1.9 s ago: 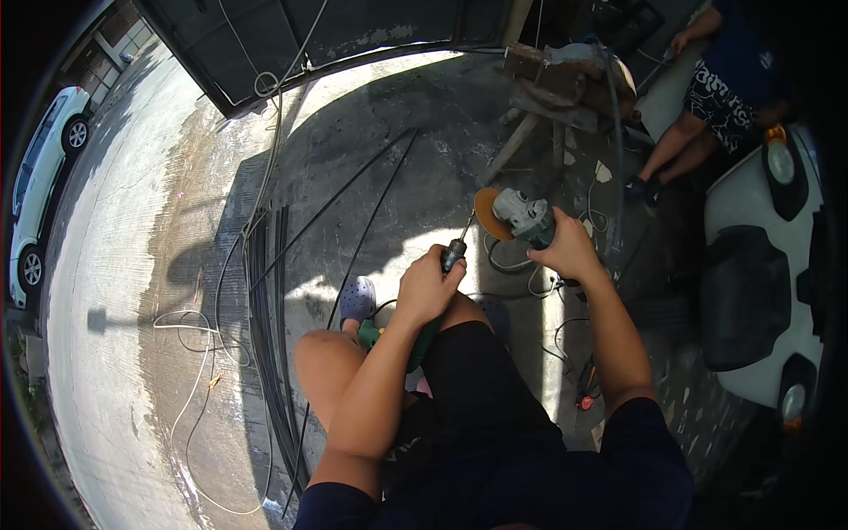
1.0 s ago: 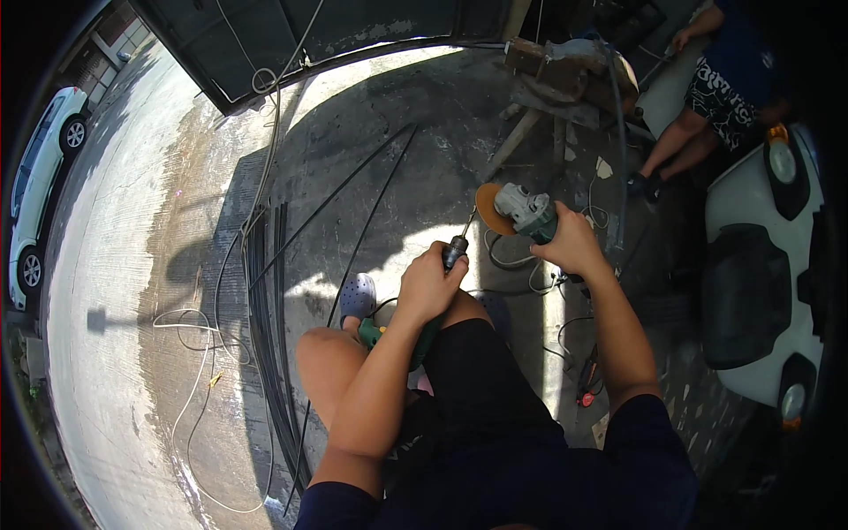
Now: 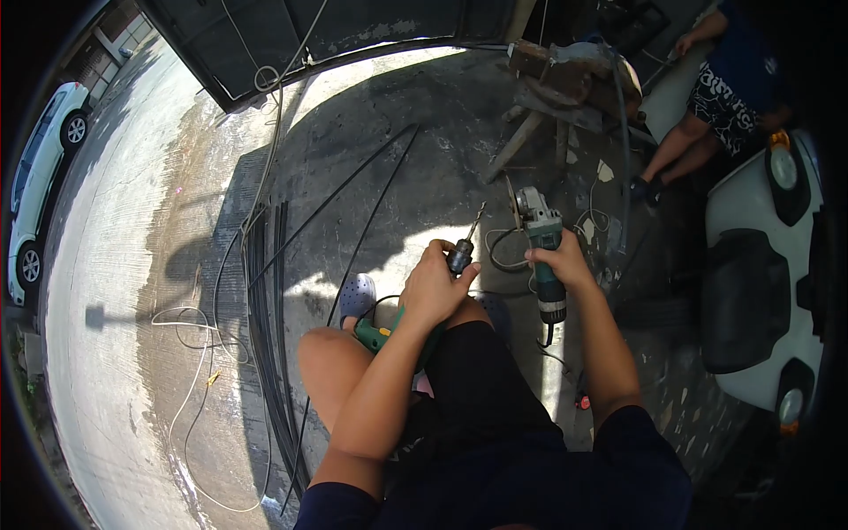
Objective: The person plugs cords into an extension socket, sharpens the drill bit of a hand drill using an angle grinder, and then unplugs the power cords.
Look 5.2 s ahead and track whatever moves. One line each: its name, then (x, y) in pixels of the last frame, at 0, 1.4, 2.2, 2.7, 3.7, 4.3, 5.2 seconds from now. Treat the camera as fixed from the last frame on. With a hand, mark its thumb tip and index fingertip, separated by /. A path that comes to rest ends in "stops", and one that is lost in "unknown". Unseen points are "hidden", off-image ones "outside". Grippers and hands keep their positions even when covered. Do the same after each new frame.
angle grinder with orange disc: (545, 241) (515, 254) (516, 251) (516, 251) (513, 252) (513, 254) (540, 267)
right hand: (530, 253)/(536, 239) (505, 270)/(502, 257) (504, 265)/(502, 254) (504, 265)/(501, 254) (500, 266)/(499, 254) (499, 267)/(498, 258) (525, 277)/(527, 263)

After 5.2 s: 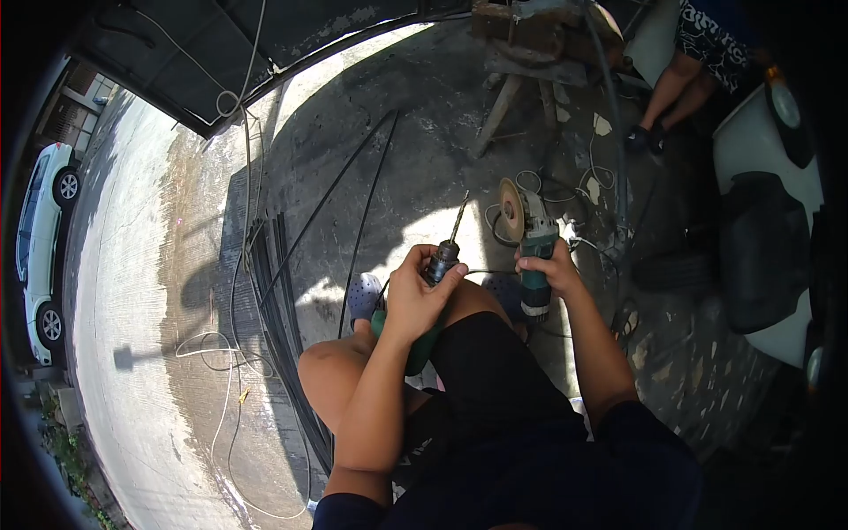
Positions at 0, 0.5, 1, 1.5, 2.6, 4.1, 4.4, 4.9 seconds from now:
green hand drill: (425, 338) (422, 339) (414, 333) (315, 326) (424, 322) stops
angle grinder with orange disc: (537, 248) (531, 247) (531, 253) (534, 253) (522, 249) (494, 235) stops
left hand: (464, 266)/(441, 256) (453, 265)/(430, 261) (425, 239)/(365, 227) unknown
right hand: (521, 262)/(522, 245) (516, 262)/(517, 249) (517, 268)/(516, 254) (522, 267)/(520, 256) (510, 260)/(507, 250) (481, 248)/(481, 238) stops

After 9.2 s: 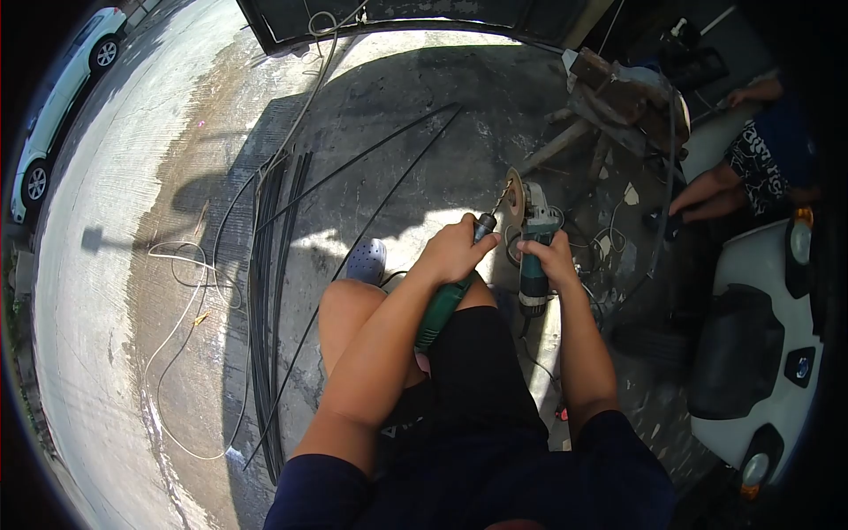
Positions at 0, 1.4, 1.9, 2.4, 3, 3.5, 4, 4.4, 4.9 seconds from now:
green hand drill: (449, 294) (474, 286) (486, 290) (484, 292) (484, 290) (480, 287) (455, 293) (452, 298) (450, 300)
angle grinder with orange disc: (537, 236) (547, 275) (558, 285) (557, 281) (557, 282) (558, 270) (549, 258) stops
left hand: (500, 237)/(471, 237) (502, 246)/(496, 249) (507, 251)/(510, 262) (508, 262)/(498, 261) (511, 261)/(506, 260) (509, 256)/(506, 258) (504, 253)/(486, 248) (508, 253)/(482, 245) (508, 257)/(477, 243)
right hand: (522, 243)/(526, 237) (533, 279)/(536, 275) (545, 288)/(548, 287) (542, 286)/(547, 281) (542, 288)/(547, 283) (542, 278)/(545, 268) (535, 266)/(541, 248) (530, 264)/(535, 249) (527, 265)/(530, 251)

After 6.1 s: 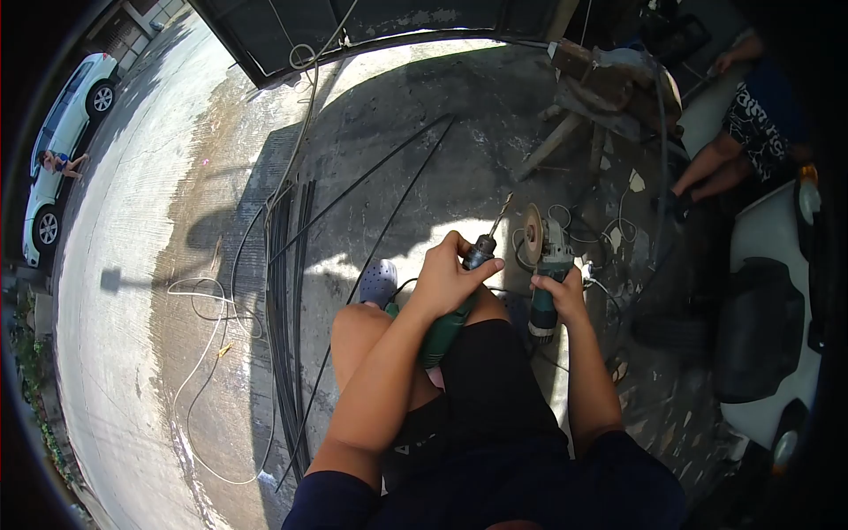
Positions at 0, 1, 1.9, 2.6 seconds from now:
green hand drill: (454, 315) (460, 305) (443, 310) (481, 352)
angle grinder with orange disc: (550, 270) (572, 284) (569, 290) (590, 406)
left hand: (502, 268)/(465, 256) (480, 321)/(476, 296) (446, 327)/(466, 300) (492, 317)/(480, 322)
right hand: (536, 278)/(540, 272) (558, 288)/(562, 284) (574, 282)/(563, 282) (593, 397)/(585, 399)

